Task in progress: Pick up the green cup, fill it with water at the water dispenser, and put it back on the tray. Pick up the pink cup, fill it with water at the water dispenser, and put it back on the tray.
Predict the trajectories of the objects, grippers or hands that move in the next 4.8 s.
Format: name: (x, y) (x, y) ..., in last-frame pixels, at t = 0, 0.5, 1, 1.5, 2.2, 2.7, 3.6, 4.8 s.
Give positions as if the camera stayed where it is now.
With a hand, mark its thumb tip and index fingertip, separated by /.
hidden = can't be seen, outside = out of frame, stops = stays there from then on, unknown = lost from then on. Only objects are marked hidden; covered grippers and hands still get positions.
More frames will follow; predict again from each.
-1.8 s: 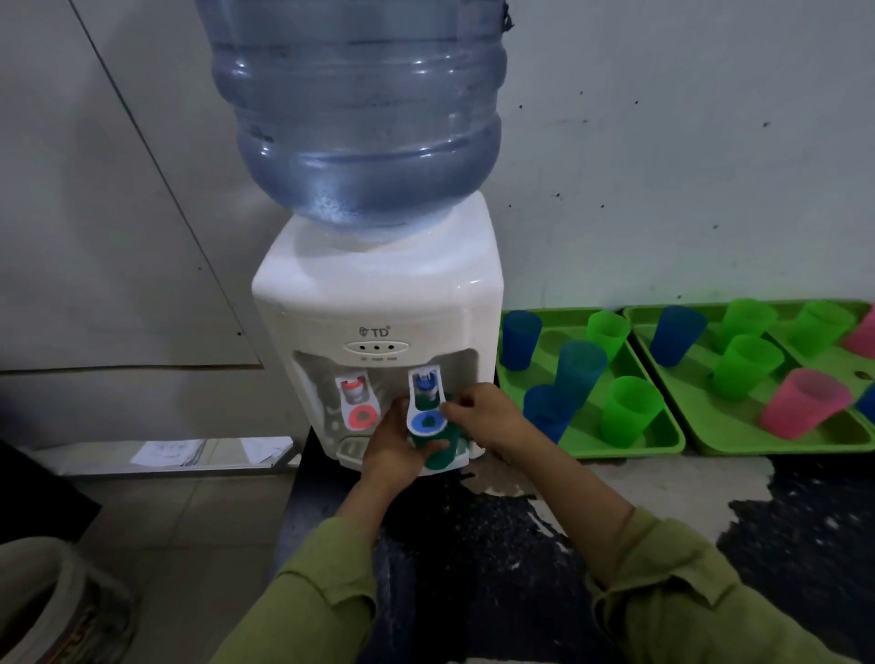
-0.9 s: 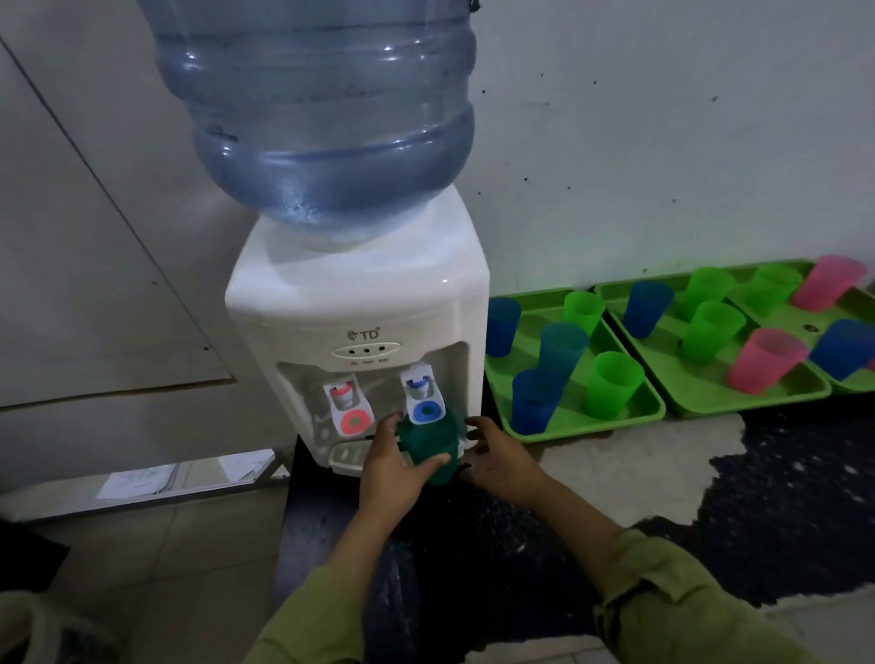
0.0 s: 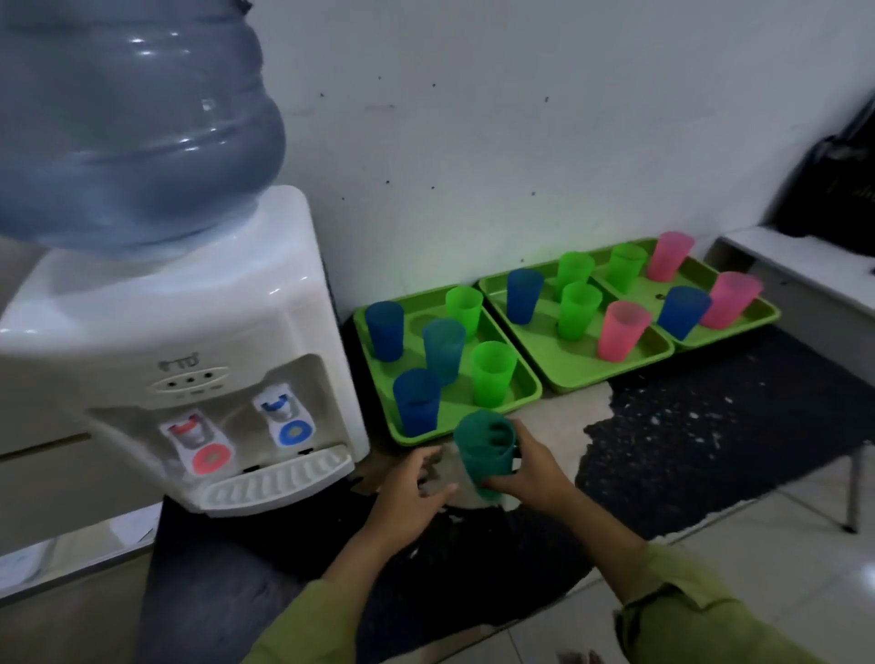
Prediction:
dark green plastic cup: (487, 450) (582, 348) (571, 343) stops
pink plastic cup: (623, 330) (623, 330) (623, 330) (623, 330) (623, 323) (647, 323) (464, 431) (235, 475)
left hand: (458, 484)/(445, 450) (502, 423)/(483, 404) (505, 428)/(486, 408) (586, 418)/(579, 400) (652, 331)/(605, 297) (685, 330)/(637, 299) (409, 468)/(396, 452) (216, 487)/(196, 461)
right hand: (479, 483)/(491, 425) (574, 375)/(585, 334) (566, 366)/(576, 331) (638, 367)/(637, 352) (670, 366)/(664, 339) (667, 360)/(670, 323) (468, 466)/(469, 414) (244, 462)/(238, 462)

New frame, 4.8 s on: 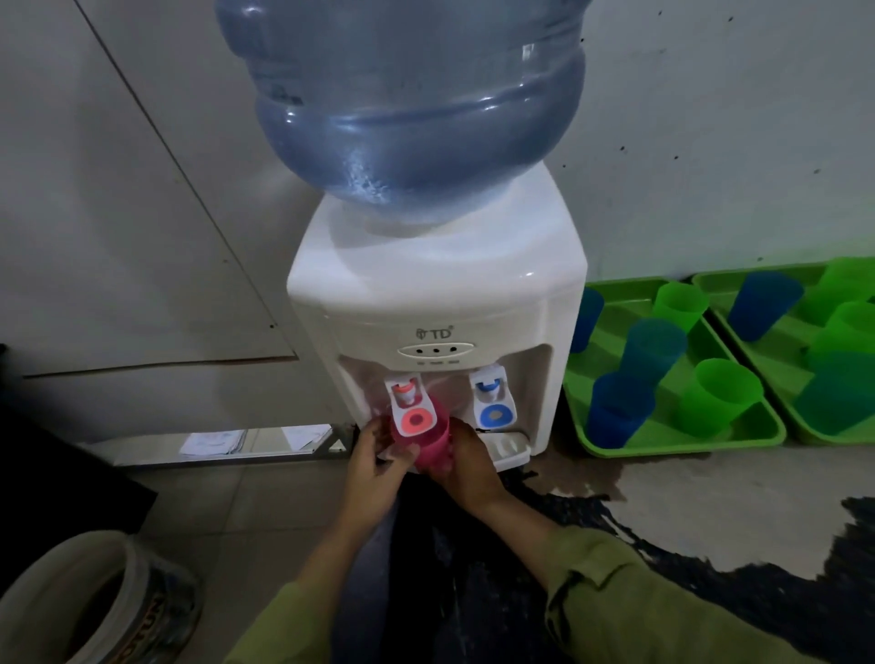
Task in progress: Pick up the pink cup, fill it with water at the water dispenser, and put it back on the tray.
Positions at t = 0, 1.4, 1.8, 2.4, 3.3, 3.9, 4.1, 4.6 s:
left hand: (413, 448)/(397, 418) (440, 452)/(404, 407) stops
right hand: (438, 431)/(430, 428) (473, 371)/(474, 383) (529, 263)/(535, 233) (528, 264)/(532, 236) (525, 266)/(531, 233) stops

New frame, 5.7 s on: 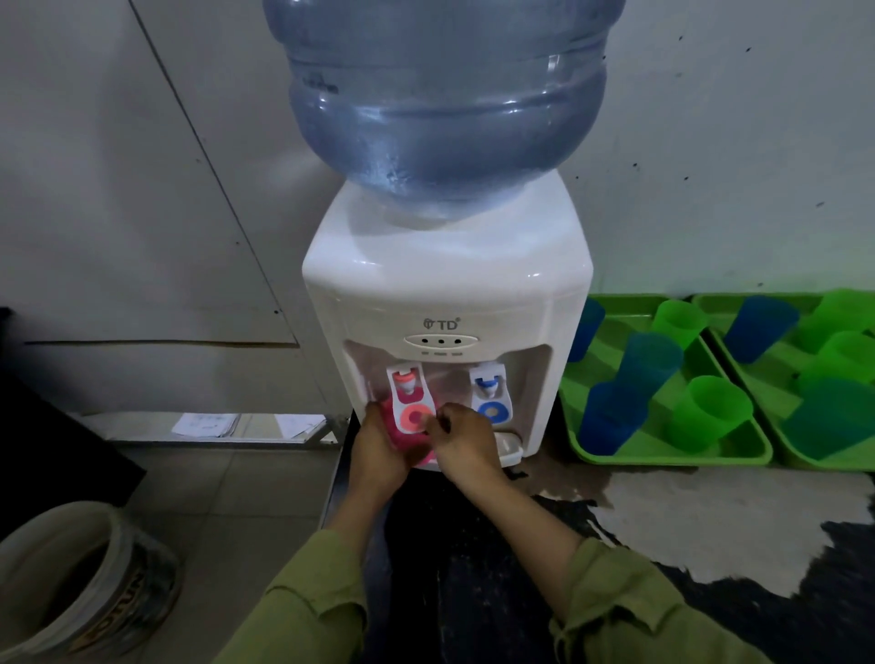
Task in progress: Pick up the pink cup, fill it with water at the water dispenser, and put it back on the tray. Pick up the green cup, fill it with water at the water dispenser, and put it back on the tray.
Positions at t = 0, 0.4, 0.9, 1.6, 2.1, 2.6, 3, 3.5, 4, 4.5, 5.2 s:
pink plastic cup: (406, 433) (404, 431) (409, 434) (433, 478) (568, 501) (815, 516) outside outside outside outside outside
left hand: (432, 443)/(402, 411) (430, 438)/(400, 409) (434, 456)/(401, 413) (465, 502)/(423, 457) (602, 544)/(562, 477) (779, 537)/(753, 491) (839, 493)/(798, 439) (818, 491)/(775, 439) (819, 487)/(776, 438) (813, 478)/(775, 440) (809, 485)/(773, 439)
right hand: (427, 411)/(437, 435) (423, 411)/(431, 423) (446, 464)/(452, 460) (435, 520)/(452, 453) (564, 534)/(571, 474) (807, 560)/(822, 500) outside outside outside outside (839, 369)/(860, 326)

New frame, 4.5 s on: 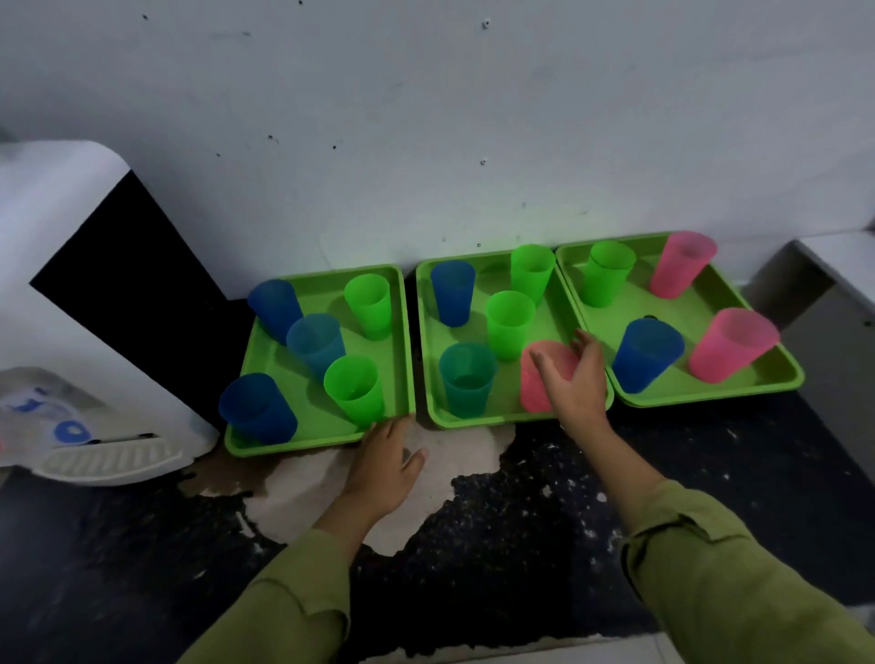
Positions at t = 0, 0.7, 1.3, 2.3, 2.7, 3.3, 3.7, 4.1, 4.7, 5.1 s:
bright green plastic cup: (510, 323) (504, 320) (390, 312) (48, 512) (42, 463) (38, 455) (28, 454) (46, 451) stops
left hand: (425, 442)/(411, 409) (423, 450)/(412, 407) (346, 417)/(333, 376) (41, 536)/(29, 496) (41, 486)/(12, 444) (24, 488)/(3, 440) outside outside outside outside
right hand: (532, 353)/(575, 332) (488, 329)/(514, 284) (360, 323)/(399, 253) outside/(16, 465) (3, 470)/(35, 458) (16, 486)/(55, 434) outside/(44, 428) outside/(48, 430) outside/(44, 426) outside/(54, 425)

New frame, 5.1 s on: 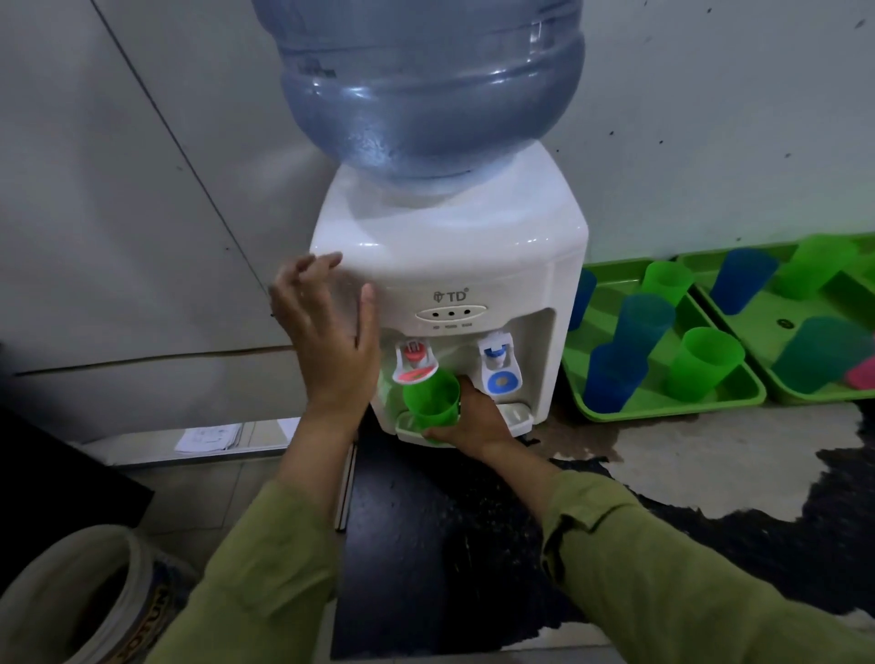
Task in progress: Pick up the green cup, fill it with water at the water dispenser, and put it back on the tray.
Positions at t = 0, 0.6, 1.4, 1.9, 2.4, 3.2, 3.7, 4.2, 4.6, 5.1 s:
bright green plastic cup: (432, 403) (433, 401) (434, 402) (433, 401) (433, 400) (433, 401) (438, 407) (444, 410) (467, 433) (634, 420)
red and white tap lever: (416, 371) (416, 371) (416, 371) (416, 371) (416, 371) (416, 377) (427, 395) (426, 388) stops
left hand: (365, 286)/(339, 265) (374, 253)/(368, 228) (375, 254)/(368, 229) (375, 271)/(353, 235) (395, 349)/(377, 365) (391, 378)/(397, 395) (406, 388)/(400, 410) (399, 386)/(400, 401) (413, 431)/(420, 437) (558, 453)/(563, 454)
right hand: (422, 431)/(446, 382) (421, 432)/(447, 381) (423, 432)/(446, 384) (423, 433)/(448, 383) (421, 431)/(448, 382) (420, 431)/(449, 384) (422, 429)/(444, 389) (425, 432)/(456, 402) (450, 463)/(479, 424) (613, 453)/(644, 414)

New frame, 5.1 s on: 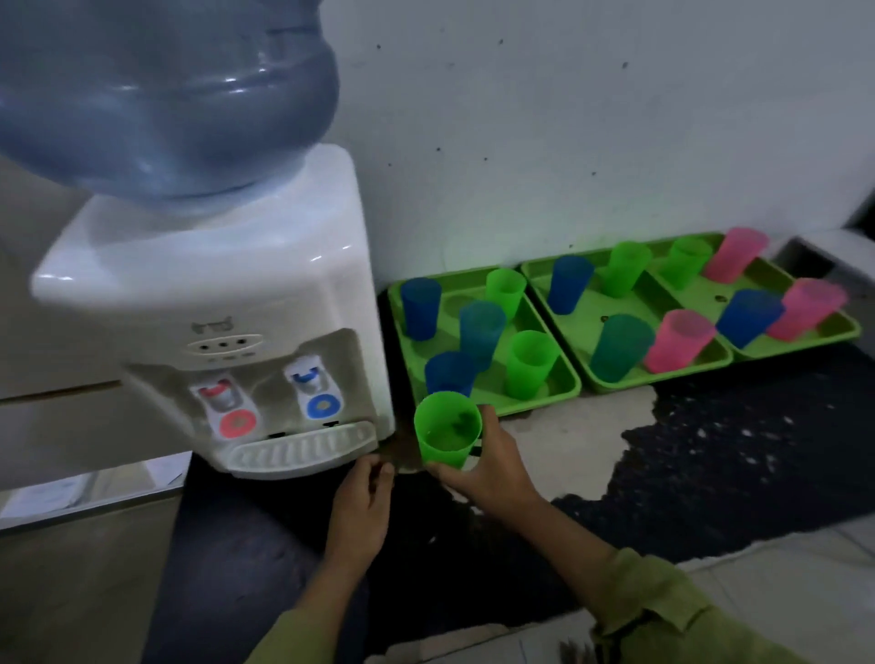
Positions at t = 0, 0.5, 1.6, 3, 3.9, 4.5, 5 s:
bright green plastic cup: (447, 430) (611, 312) (626, 300) (638, 305) stops
bright green plastic cup: (625, 268) (625, 268) (625, 268) (621, 265) (624, 229) (454, 371) (367, 468)
left hand: (388, 471)/(392, 471) (574, 419)/(563, 401) (607, 405)/(576, 362) (592, 384)/(574, 364) (601, 387)/(590, 367) (472, 411)/(428, 357) (390, 481)/(351, 451)
right hand: (427, 466)/(458, 422) (594, 346)/(619, 309) (626, 317)/(631, 284) (618, 268)/(644, 239) (623, 230)/(655, 193) (444, 384)/(479, 322) (363, 423)/(385, 390)

